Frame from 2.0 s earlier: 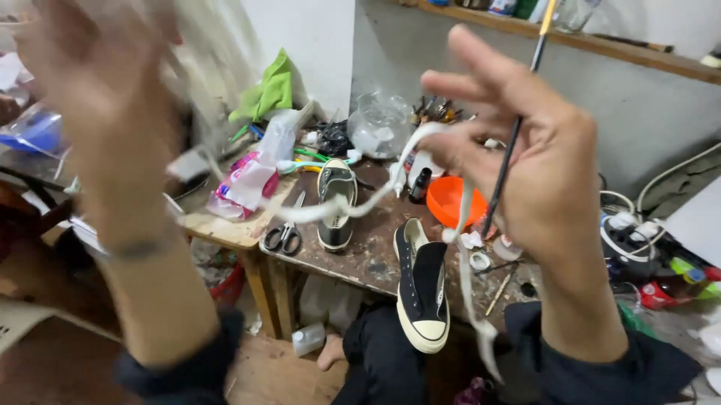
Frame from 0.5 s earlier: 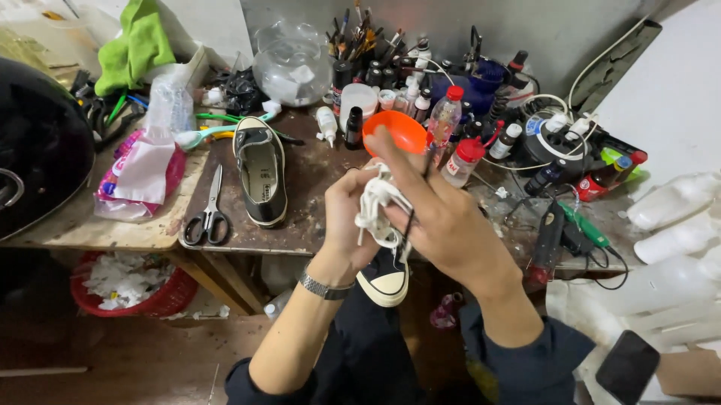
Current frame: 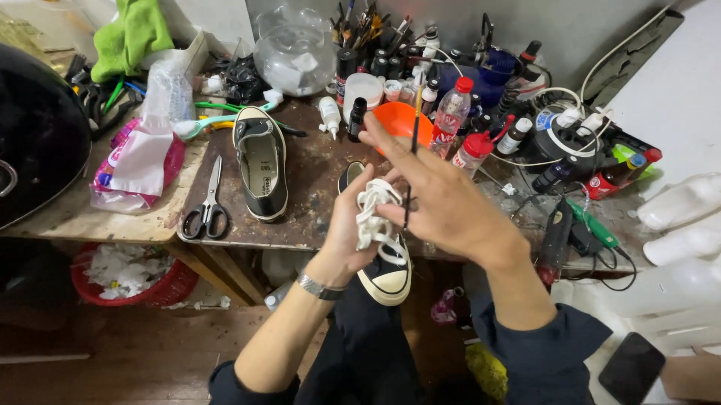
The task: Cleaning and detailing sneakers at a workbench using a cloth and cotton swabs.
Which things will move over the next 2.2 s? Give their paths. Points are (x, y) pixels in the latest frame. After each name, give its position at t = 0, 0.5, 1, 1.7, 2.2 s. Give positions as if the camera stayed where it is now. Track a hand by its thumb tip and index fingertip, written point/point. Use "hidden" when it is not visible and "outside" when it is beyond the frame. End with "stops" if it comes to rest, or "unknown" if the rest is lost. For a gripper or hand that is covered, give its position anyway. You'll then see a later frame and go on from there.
white shoelace: (377, 214) (326, 175) (350, 159) (358, 187) (358, 188)
thin black paintbrush: (412, 158) (415, 162) (440, 158) (480, 137) (500, 142)
left hand: (373, 164)/(403, 172) (293, 129)/(318, 161) (363, 143)/(360, 146) (357, 190)/(367, 172) (354, 182)/(362, 180)
right hand: (379, 210)/(370, 117) (363, 205)/(380, 121) (399, 169)/(414, 87) (436, 159)/(456, 95) (453, 158)/(478, 98)

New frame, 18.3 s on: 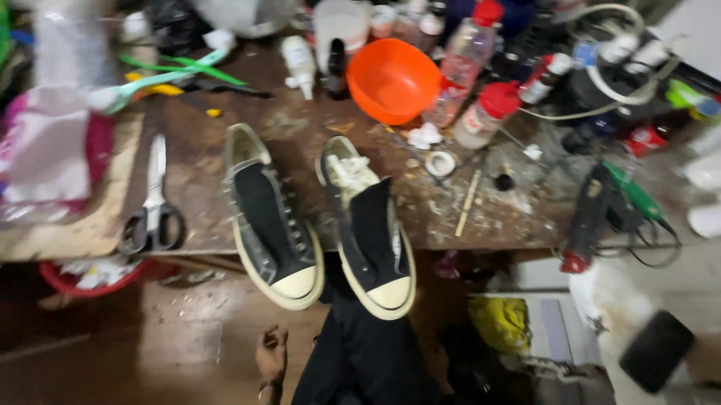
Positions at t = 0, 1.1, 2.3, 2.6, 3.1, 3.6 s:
left hand: (282, 330)/(278, 331) (318, 295)/(335, 308) (326, 290)/(339, 301) stops
right hand: (436, 377)/(434, 384) (461, 224)/(435, 219) (460, 216)/(434, 214) stops

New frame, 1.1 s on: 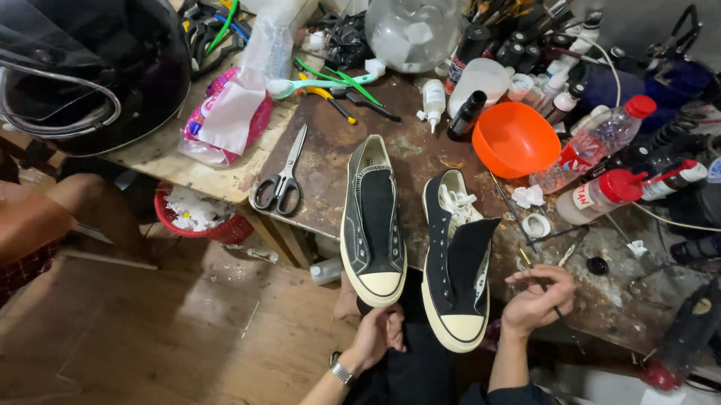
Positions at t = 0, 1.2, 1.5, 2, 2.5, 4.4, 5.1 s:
left hand: (388, 304)/(399, 322) (397, 302)/(406, 317) (398, 300)/(408, 318) (401, 298)/(410, 318) (404, 298)/(411, 318) unknown
right hand: (565, 285)/(534, 273) (564, 277)/(532, 269) (562, 277)/(531, 270) (561, 275)/(529, 270) (564, 274)/(530, 268) (575, 272)/(537, 266) (575, 274)/(536, 267)

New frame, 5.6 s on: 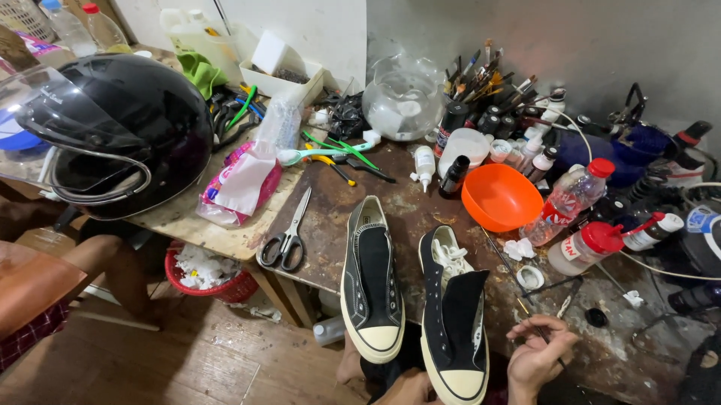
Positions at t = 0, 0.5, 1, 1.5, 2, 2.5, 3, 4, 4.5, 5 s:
thin black paintbrush: (549, 341) (545, 340) (544, 339) (542, 338) outside outside outside outside outside outside
deep black canvas sneaker: (454, 315) (454, 315) (454, 315) (454, 315) (454, 315) (454, 315) (454, 315) (410, 300) (428, 317) (422, 315)
faded black canvas sneaker: (372, 279) (372, 279) (372, 279) (372, 279) (370, 278) (350, 231) stops
left hand: (457, 396)/(459, 391) (459, 395)/(456, 390) (455, 395)/(454, 392) outside (374, 371)/(362, 334) (340, 298)/(339, 278) (392, 385)/(369, 354) (348, 384)/(375, 354) (359, 379)/(334, 329) (365, 359)/(337, 304)
right hand: (574, 337)/(532, 321) (571, 333)/(529, 322) (570, 332)/(530, 322) (564, 328)/(531, 321) outside/(551, 372) outside outside outside outside outside/(642, 385)

